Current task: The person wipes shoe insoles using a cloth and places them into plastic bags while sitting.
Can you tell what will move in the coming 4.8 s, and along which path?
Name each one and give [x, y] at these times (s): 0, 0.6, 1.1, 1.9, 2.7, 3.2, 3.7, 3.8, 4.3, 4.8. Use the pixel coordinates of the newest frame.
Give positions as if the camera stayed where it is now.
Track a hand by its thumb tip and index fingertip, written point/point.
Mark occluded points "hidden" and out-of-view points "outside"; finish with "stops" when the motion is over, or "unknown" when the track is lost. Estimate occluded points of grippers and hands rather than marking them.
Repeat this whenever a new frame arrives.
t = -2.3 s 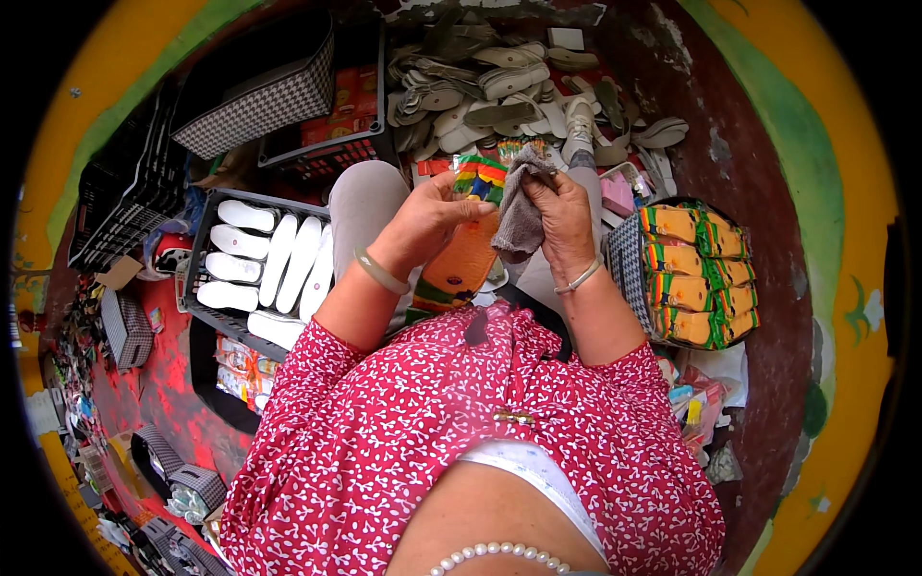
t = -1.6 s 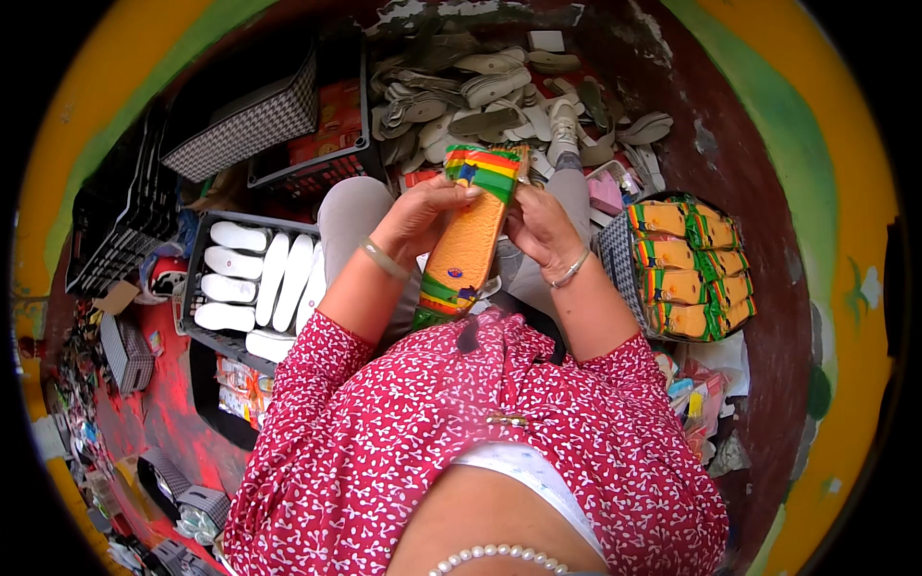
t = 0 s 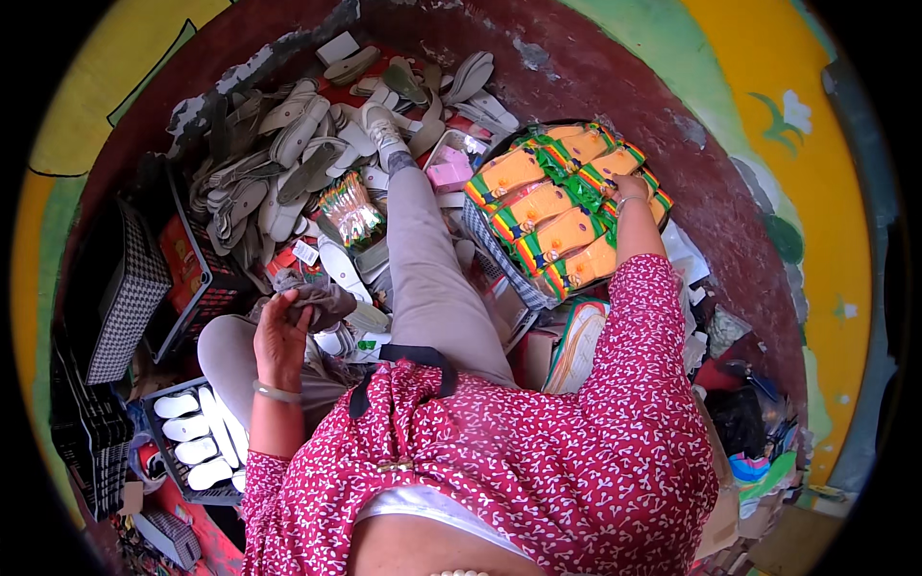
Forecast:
grey cloth: [323, 301] [324, 309] [324, 299] [398, 218] [395, 244] [375, 247] [353, 276] [347, 284] [304, 348] [294, 377]
tied bundle of orange insole packets: [350, 210] [350, 210] [350, 210] [350, 210] [362, 215] [343, 216] [251, 263] [224, 312] [243, 346] [239, 355]
left hand: [272, 299]/[281, 296] [276, 307]/[285, 303] [271, 301]/[285, 299] [337, 347]/[342, 345] [335, 350]/[341, 344] [333, 340]/[339, 339] [183, 370]/[132, 366] [191, 395]/[127, 390] [269, 376]/[215, 361] [269, 385]/[216, 367]
right hand: [614, 171]/[617, 173] [592, 176]/[608, 168] [410, 246]/[404, 211] [382, 196]/[378, 194] [369, 234]/[389, 228] [350, 221]/[363, 223] [325, 279]/[292, 238] [319, 296]/[276, 278] [301, 352]/[282, 331] [249, 333]/[250, 329]

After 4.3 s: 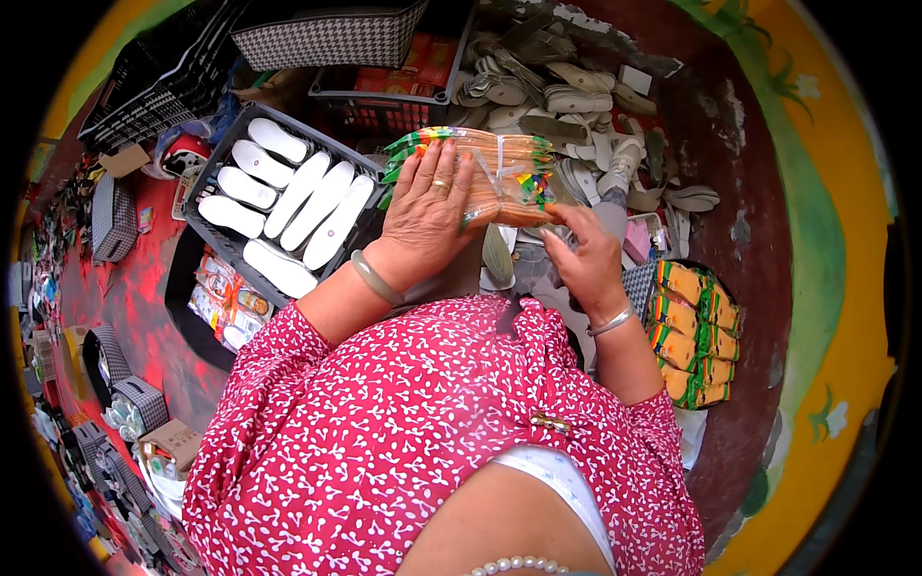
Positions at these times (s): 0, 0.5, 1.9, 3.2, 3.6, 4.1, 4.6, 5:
grey cloth: [547, 238] [523, 245] [519, 249] [520, 213] hidden hidden hidden hidden
tied bundle of orange insole packets: [475, 176] [466, 176] [469, 174] [464, 148] [416, 113] [437, 177] [457, 201] [459, 204]
left hand: [479, 219]/[467, 157] [476, 224]/[460, 161] [473, 204]/[460, 132] [447, 185]/[428, 107] [411, 105]/[423, 104] [439, 157]/[451, 167] [475, 193]/[466, 179] [476, 203]/[456, 182]
right hand: [541, 237]/[548, 210] [537, 182]/[536, 180] [557, 197]/[536, 201] [509, 195]/[515, 175] [486, 159]/[492, 136] [489, 175]/[504, 130] [509, 195]/[524, 168] [513, 183]/[522, 162]

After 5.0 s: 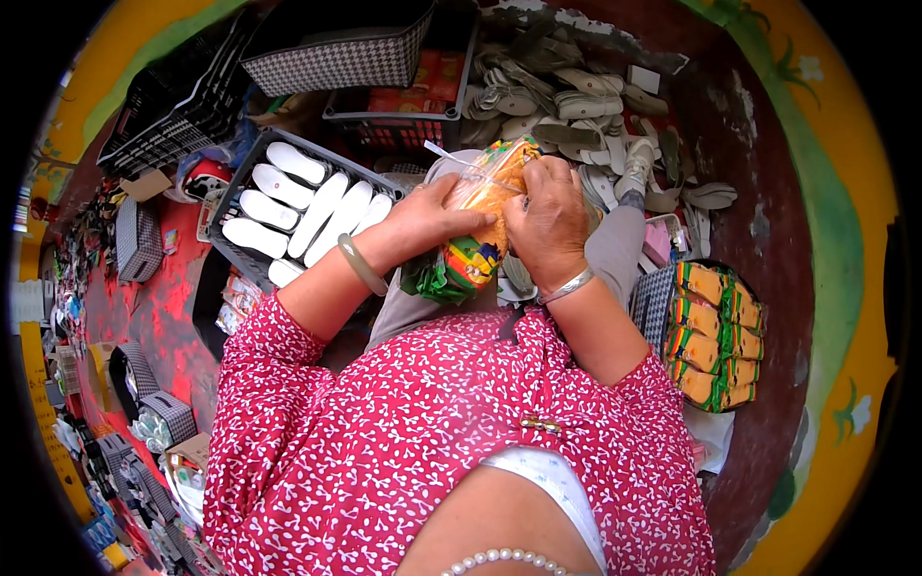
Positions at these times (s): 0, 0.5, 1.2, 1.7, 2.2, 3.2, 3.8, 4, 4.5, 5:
grey cloth: hidden [526, 234] [530, 241] [532, 246] [541, 251] [559, 262] [569, 283] [563, 288] hidden hidden
tied bundle of orange insole packets: [473, 219] [437, 188] [443, 207] [441, 198] [459, 228] [468, 199] [507, 191] [488, 201] [457, 246] [452, 266]
left hand: [488, 218]/[469, 197] [423, 173]/[445, 183] [428, 191]/[451, 201] [399, 180]/[440, 175] [413, 205]/[455, 199] [446, 196]/[469, 181] [476, 212]/[468, 169] [454, 218]/[446, 181] [469, 228]/[496, 166] [446, 227]/[470, 187]
right hand: [522, 196]/[529, 175] [523, 194]/[532, 164] [500, 190]/[510, 138] [510, 203]/[533, 132] [540, 203]/[548, 148] [535, 208]/[562, 161] [533, 218]/[526, 182] [509, 232]/[500, 198] [502, 276]/[486, 226] [500, 286]/[490, 262]

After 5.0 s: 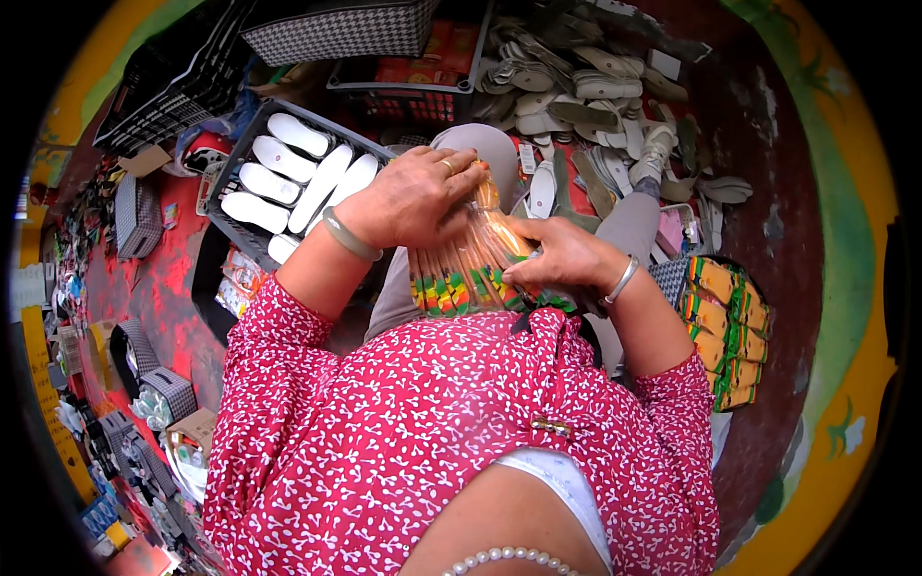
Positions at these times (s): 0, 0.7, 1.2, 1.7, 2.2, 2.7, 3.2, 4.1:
grey cloth: hidden hidden hidden [627, 201] [621, 213] [614, 230] [640, 225] [583, 189]
tied bundle of orange insole packets: [461, 252] [461, 254] [462, 259] [468, 259] [451, 283] [441, 264] [477, 284] [464, 281]
packet of orange insoles: [507, 242] [504, 229] [499, 219] [500, 212] [487, 265] [456, 256] [498, 266] [478, 266]
left hand: [456, 210]/[485, 169] [450, 210]/[474, 178] [456, 214]/[473, 189] [457, 203]/[483, 190] [433, 239]/[467, 221] [458, 221]/[480, 209] [460, 277]/[486, 246] [442, 280]/[462, 251]
right hand: [512, 277]/[501, 248] [527, 273]/[510, 228] [545, 233]/[527, 218] [543, 226]/[537, 210] [520, 306]/[525, 278] [527, 284]/[505, 245] [568, 285]/[544, 257] [535, 254]/[500, 232]

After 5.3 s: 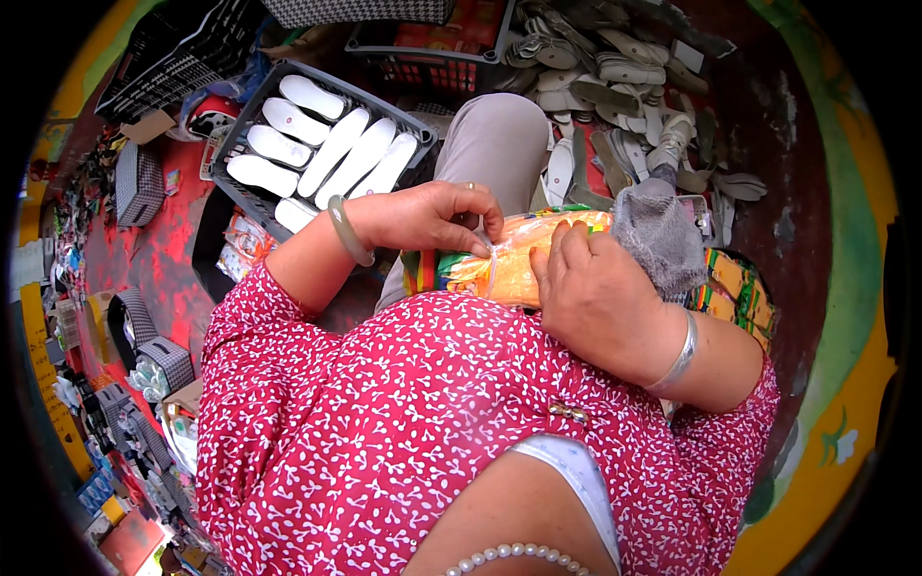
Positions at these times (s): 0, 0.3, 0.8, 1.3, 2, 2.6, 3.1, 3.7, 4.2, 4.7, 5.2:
grey cloth: [658, 238] [651, 224] [645, 190] [663, 233] [657, 235] [663, 207] [665, 160] [676, 169] [685, 178] [679, 178] [676, 229]
tied bundle of orange insole packets: [490, 268] [494, 265] [497, 263] [498, 266] [499, 257] [511, 262] [515, 239] [514, 238] [510, 258] [514, 264] [547, 269]
packet of orange insoles: [511, 256] [512, 254] [512, 247] [513, 255] [511, 231] [518, 223] [524, 189] [526, 191] [548, 210] [550, 217] [567, 242]
left hand: [482, 258]/[494, 239] [484, 254]/[488, 242] [475, 245]/[471, 237] [476, 248]/[477, 232] [457, 244]/[477, 192] [479, 248]/[497, 189] [476, 218]/[488, 157] [471, 227]/[495, 171] [464, 239]/[495, 185] [497, 244]/[519, 186] [505, 281]/[530, 226]
right hand: [569, 290]/[565, 254] [562, 274]/[565, 252] [560, 253]/[550, 231] [572, 268]/[566, 244] [549, 253]/[556, 215] [575, 238]/[572, 219] [586, 197]/[571, 171] [595, 188]/[571, 170] [598, 229]/[596, 205] [604, 237]/[593, 205] [612, 271]/[603, 238]

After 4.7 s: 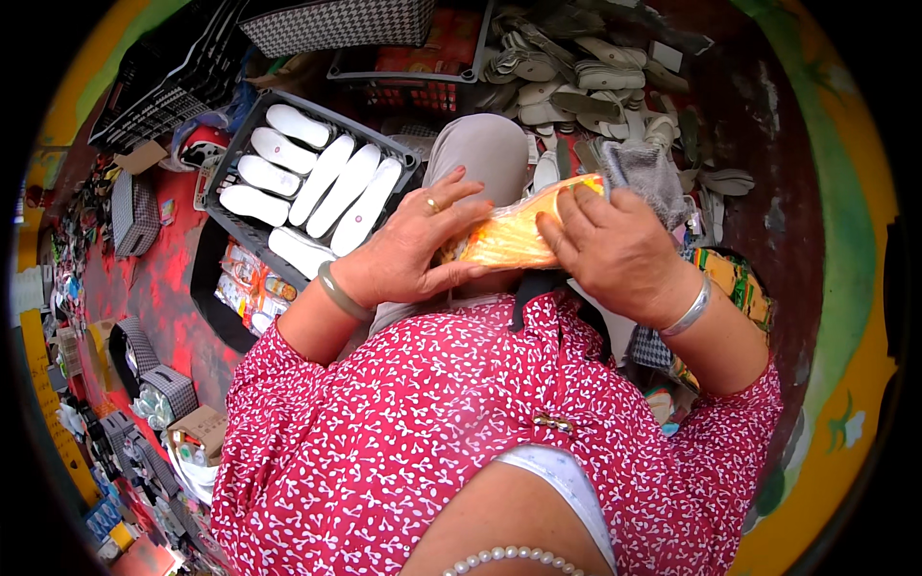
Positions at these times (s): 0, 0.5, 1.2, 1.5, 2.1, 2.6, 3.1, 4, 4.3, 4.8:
grey cloth: [645, 180] [650, 233] [643, 223] [659, 288] [640, 306] [631, 315] [610, 323] hidden hidden hidden
tied bundle of orange insole packets: [487, 282] [522, 284] [534, 275] [546, 235] [518, 234] [558, 138] [575, 156] [627, 194] stops
packet of orange insoles: [519, 233] [539, 256] [537, 247] [547, 271] [686, 213] [676, 265] [658, 260] [573, 200] [565, 208] [552, 180]
left hand: [470, 264]/[487, 205] [481, 299]/[500, 244] [486, 292]/[495, 232] [480, 271]/[488, 223] [462, 285]/[469, 220] [541, 139]/[547, 138] [539, 121]/[544, 133] [567, 214]/[566, 186] [554, 211]/[556, 192] [540, 179]/[547, 170]
right hand: [574, 248]/[560, 218] [587, 281]/[574, 249] [588, 262]/[579, 237] [581, 318]/[581, 284] [692, 260]/[698, 232] [681, 288]/[675, 271] [662, 281]/[656, 266] [585, 229]/[575, 216] [578, 233]/[565, 224] [592, 228]/[580, 228]

